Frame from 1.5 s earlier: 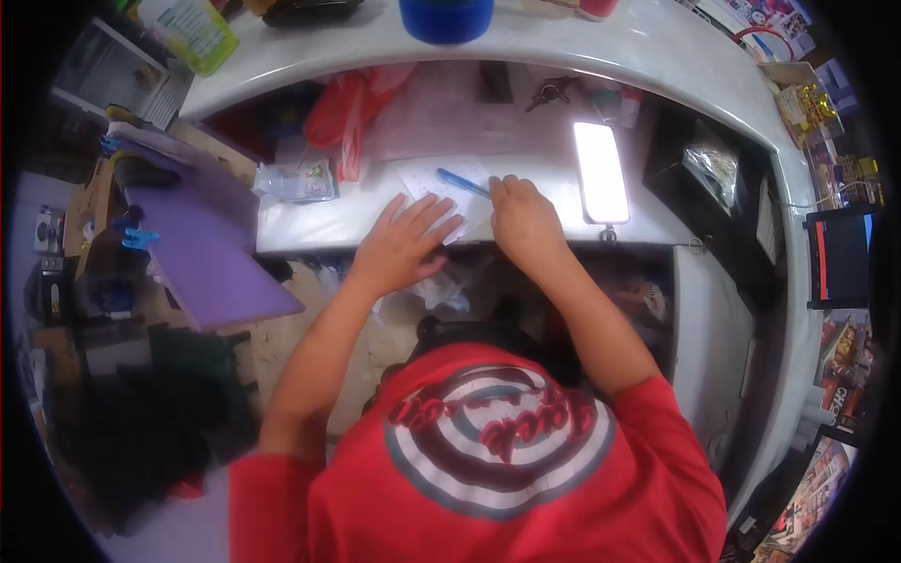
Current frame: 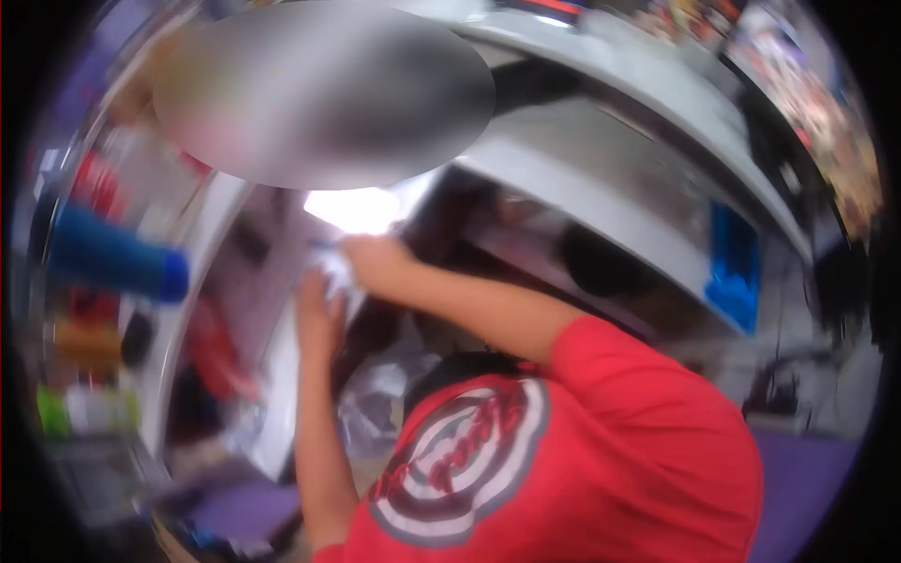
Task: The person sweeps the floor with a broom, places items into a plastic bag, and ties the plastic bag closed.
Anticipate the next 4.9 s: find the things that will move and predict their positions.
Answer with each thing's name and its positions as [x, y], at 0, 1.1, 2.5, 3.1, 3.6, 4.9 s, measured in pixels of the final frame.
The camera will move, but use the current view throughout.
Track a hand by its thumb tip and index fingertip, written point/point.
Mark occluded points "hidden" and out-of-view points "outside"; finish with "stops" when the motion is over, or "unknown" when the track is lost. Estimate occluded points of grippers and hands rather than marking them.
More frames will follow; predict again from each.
black plastic tray: [605, 262] [605, 262] [605, 262] [603, 274] [525, 367] [594, 318]
coiled white cable: hidden [680, 185] [651, 132] stops
left hand: [343, 294]/[329, 279] [648, 232]/[648, 213] [531, 319]/[528, 307] [488, 376]/[485, 367] [453, 335]/[469, 324] [506, 398]/[501, 396]
right hand: [359, 259]/[358, 257] [688, 209]/[689, 193] [609, 298]/[607, 298] [611, 300]/[612, 300] [561, 391]/[567, 371] [645, 329]/[639, 327]

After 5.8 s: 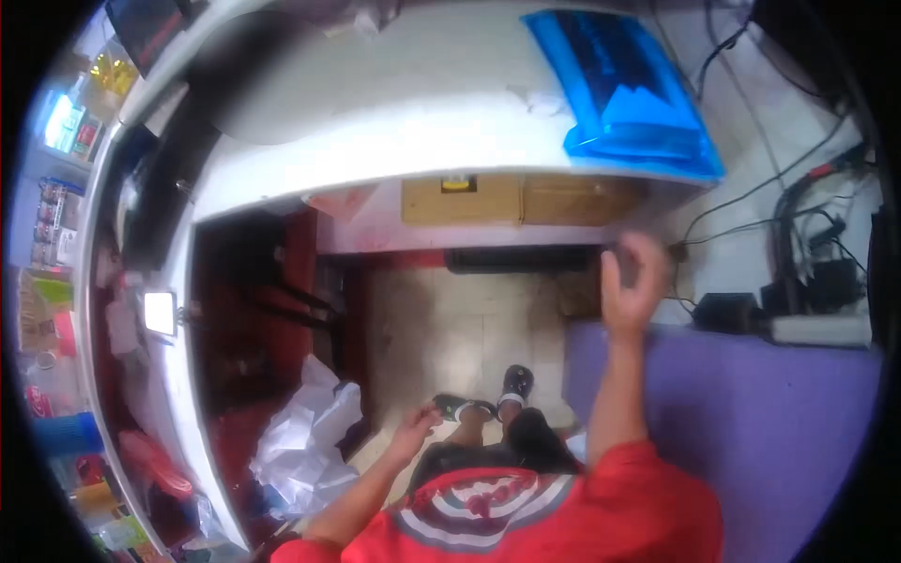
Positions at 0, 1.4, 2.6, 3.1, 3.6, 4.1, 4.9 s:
blue plastic package: [626, 91] [430, 364] hidden hidden hidden hidden hidden
Melona carton: [342, 203] [342, 203] [342, 203] [342, 203] [325, 183] stops
left hand: [436, 413]/[436, 405] [396, 379]/[406, 366] [401, 431]/[396, 422] [405, 434]/[401, 419] [389, 451]/[387, 440] [386, 431]/[380, 416] [303, 454]/[270, 432]
right hand: [606, 258]/[632, 238] [483, 387]/[487, 373] [484, 233]/[483, 237] [358, 219]/[350, 196] [328, 182]/[324, 162] [329, 172]/[310, 157] [257, 463]/[259, 458]

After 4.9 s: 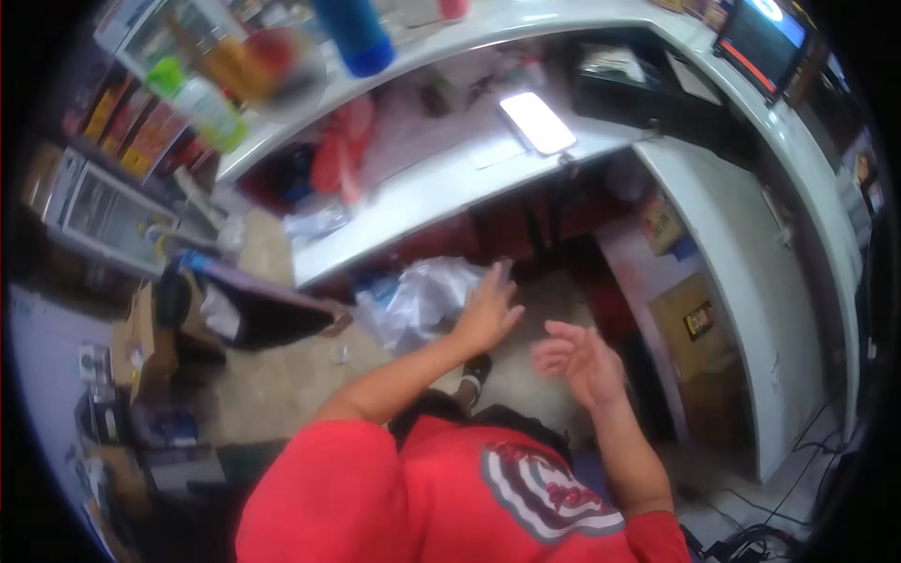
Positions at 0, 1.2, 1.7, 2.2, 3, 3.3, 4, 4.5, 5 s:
small clear plastic packet: [315, 222] [325, 205] [336, 205] stops
purple swing door: [260, 286] [260, 286] [260, 286] [260, 286] [260, 286] [260, 286] [278, 294] [268, 279] [268, 279]
left hand: [526, 332]/[530, 294] [271, 372]/[283, 358] [379, 403]/[395, 371] [390, 337]/[419, 342] [322, 479]/[295, 466] [263, 415]/[243, 392] [179, 278]/[187, 253] [242, 412]/[235, 408] [326, 490]/[344, 496]
right hand: [587, 330]/[556, 315] [348, 221]/[344, 207] [380, 318]/[348, 317] [412, 405]/[421, 378] [280, 433]/[288, 416] [206, 391]/[180, 355] [246, 403]/[289, 375] [424, 542]/[439, 547] [483, 545]/[496, 541]

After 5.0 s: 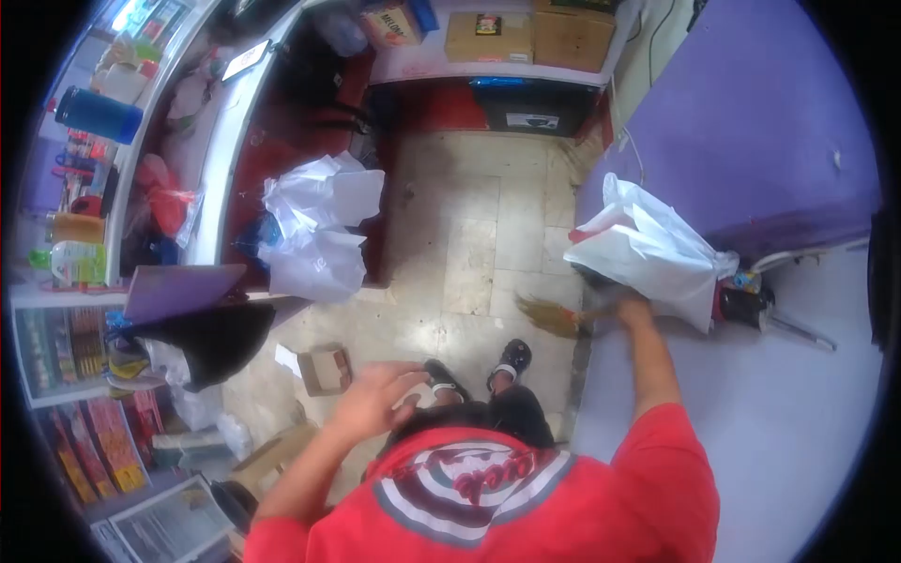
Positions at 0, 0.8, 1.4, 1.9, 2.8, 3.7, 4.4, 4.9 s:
straw broom with wooden handle: [574, 318] [544, 322] [571, 170] [510, 248] [562, 201] [520, 171] [545, 158] [532, 158]
left hand: [414, 398]/[427, 374] [439, 366]/[447, 343] [376, 320]/[380, 303] [318, 117]/[317, 101] [280, 116]/[256, 94] [282, 111]/[253, 100] unknown
right hand: [625, 309]/[627, 296] [607, 380]/[610, 364] [585, 218]/[586, 214] [536, 300]/[544, 288] [572, 232]/[577, 223] [505, 214]/[509, 214] [541, 181]/[547, 179] [542, 188]/[544, 184]

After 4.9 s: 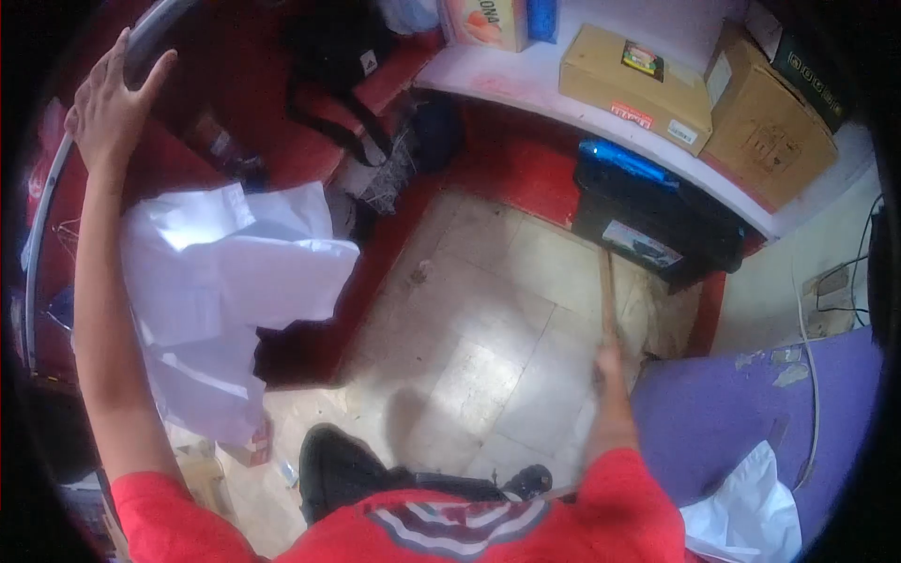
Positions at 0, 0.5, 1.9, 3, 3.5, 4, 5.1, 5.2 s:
straw broom with wooden handle: [607, 293] [632, 326] [641, 342] [544, 326] [469, 315] [456, 301] [548, 246] [552, 245]
right hand: [603, 343]/[608, 336] [601, 355]/[610, 348] [615, 382]/[622, 375] [489, 425]/[502, 425] [476, 445]/[481, 435] [508, 414]/[515, 407] [524, 265]/[523, 271] [532, 262]/[531, 268]

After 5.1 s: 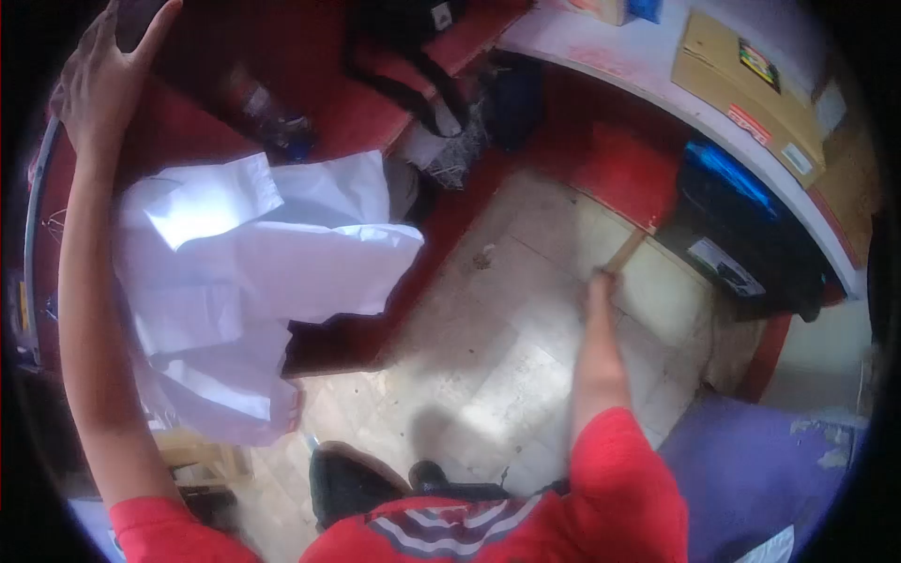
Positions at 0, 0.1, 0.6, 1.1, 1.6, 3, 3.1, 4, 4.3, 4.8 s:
straw broom with wooden handle: [626, 249] [631, 248] [645, 272] [614, 252] [657, 277] [529, 220] [528, 203] [538, 195] [584, 209] [578, 225]
right hand: [598, 266]/[596, 272] [607, 264]/[605, 270] [629, 310]/[638, 308] [607, 296]/[613, 287] [664, 328]/[671, 307] [529, 262]/[538, 246] [528, 233]/[534, 217] [549, 217]/[552, 205] [591, 232]/[582, 218] [584, 260]/[587, 243]

